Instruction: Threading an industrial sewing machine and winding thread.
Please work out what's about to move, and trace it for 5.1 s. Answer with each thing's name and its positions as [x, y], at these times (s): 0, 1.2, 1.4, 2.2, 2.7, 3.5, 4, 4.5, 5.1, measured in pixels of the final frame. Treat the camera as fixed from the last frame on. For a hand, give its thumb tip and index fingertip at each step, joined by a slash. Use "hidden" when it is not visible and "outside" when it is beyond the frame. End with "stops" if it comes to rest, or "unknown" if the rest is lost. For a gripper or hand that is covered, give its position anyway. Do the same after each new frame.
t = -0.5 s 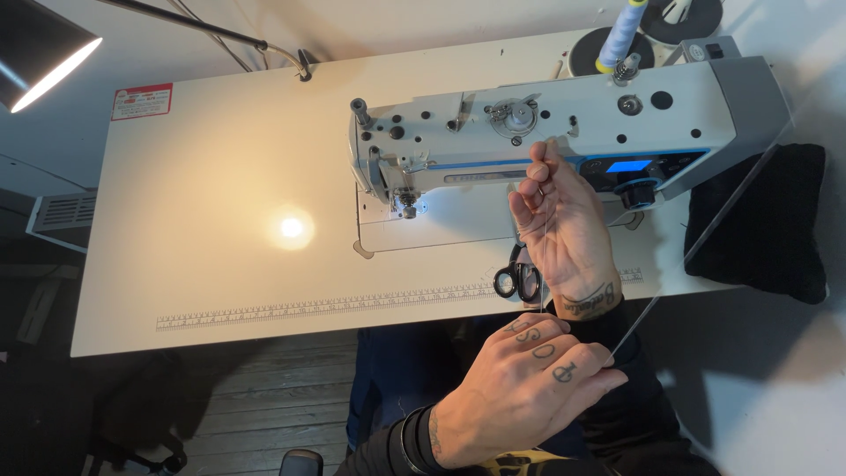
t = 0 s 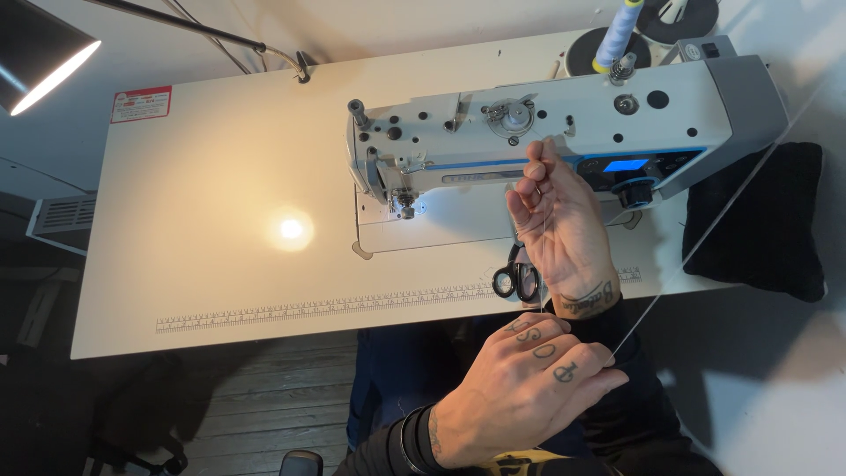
white sewing thread: [634, 325] [634, 325] [633, 326] [635, 309] [601, 218] [653, 278] [660, 279] [678, 284] [658, 278]
left hand: [620, 383]/[598, 362] [618, 386]/[596, 362] [615, 385]/[595, 363] [620, 370]/[601, 355] [586, 272]/[575, 260] [602, 361]/[587, 363] [608, 364]/[607, 355] [657, 374]/[640, 350] [636, 356]/[622, 334]
right hand: [559, 145]/[536, 152] [559, 148]/[536, 152] [558, 148]/[537, 152] [555, 142]/[533, 145] [544, 114]/[527, 117] [535, 99]/[532, 77] [535, 89]/[533, 72] [533, 68]/[529, 49] [508, 108]/[526, 99]

